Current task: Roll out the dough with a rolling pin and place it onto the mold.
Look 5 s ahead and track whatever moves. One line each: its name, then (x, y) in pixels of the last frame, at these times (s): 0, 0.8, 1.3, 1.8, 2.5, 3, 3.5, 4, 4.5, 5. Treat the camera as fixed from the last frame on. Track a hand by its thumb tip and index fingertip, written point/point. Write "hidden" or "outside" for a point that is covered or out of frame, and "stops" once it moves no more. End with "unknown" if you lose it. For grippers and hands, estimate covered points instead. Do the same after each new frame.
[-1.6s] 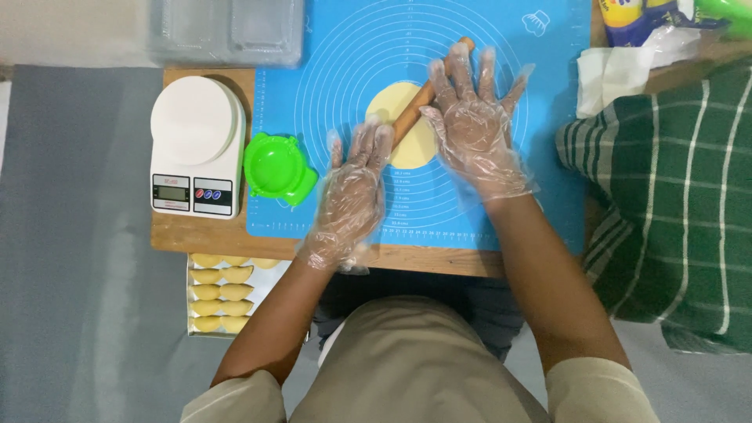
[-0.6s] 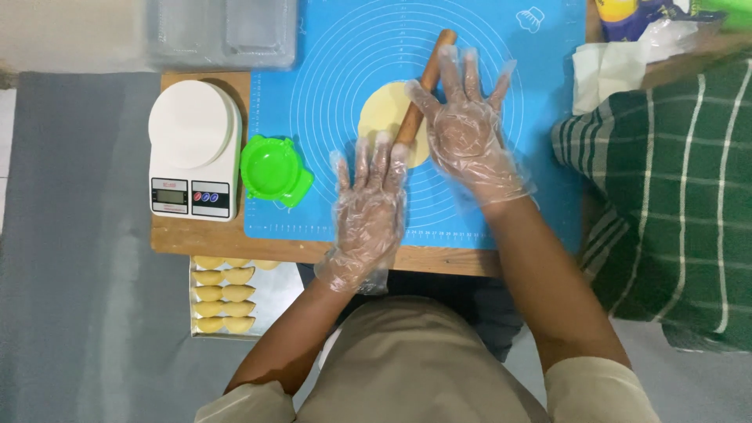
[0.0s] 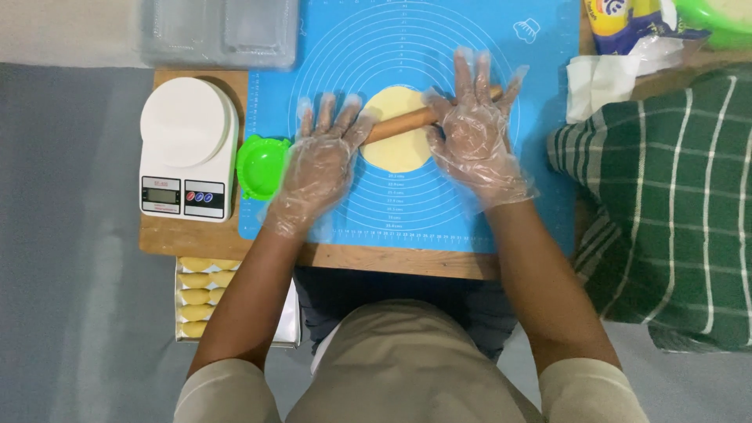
wooden rolling pin: (414, 120) (395, 166) (406, 155) (407, 159) (398, 106) (407, 131) (419, 148) (396, 97) (403, 125) (395, 180)
left hand: (343, 146)/(373, 113) (380, 139)/(387, 99) (390, 134)/(380, 96) (384, 152)/(375, 109) (372, 73)/(357, 31) (401, 128)/(399, 87) (396, 135)/(394, 93) (374, 75)/(354, 35) (380, 129)/(379, 93) (330, 206)/(344, 179)
right hand: (425, 122)/(421, 87) (424, 218)/(448, 174) (446, 181)/(458, 130) (450, 183)/(459, 137) (428, 49)/outside (441, 142)/(468, 92) (457, 168)/(483, 123) (432, 21)/outside (433, 141)/(460, 88) (443, 188)/(439, 167)

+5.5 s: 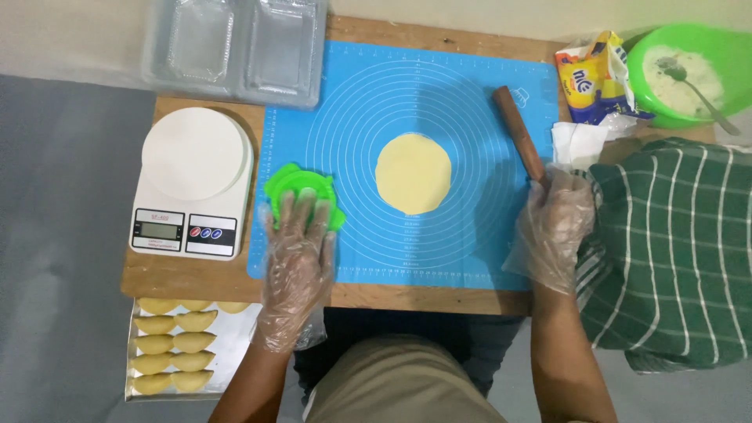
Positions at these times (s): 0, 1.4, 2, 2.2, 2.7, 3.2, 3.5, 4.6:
flat round yellow dough: (414, 174) (410, 168) (439, 156) (496, 130) (522, 127) (449, 141) (454, 145) (451, 148)
green plastic dumpling mold: (302, 199) (343, 172) (347, 172) (374, 169) (423, 156) (440, 159) stops
left hand: (332, 231)/(326, 200) (357, 201)/(336, 151) (359, 202)/(332, 148) (379, 204)/(362, 147) (430, 139)/(418, 89) (440, 140)/(438, 116) (438, 125)/(439, 113) (434, 124)/(437, 117)
right hand: (534, 186)/(543, 172) (414, 140)/(430, 145) (454, 130)/(460, 129) (511, 106)/(519, 100) (517, 125)/(529, 114) (473, 137)/(482, 125) (477, 128)/(478, 120) (468, 120)/(467, 123)

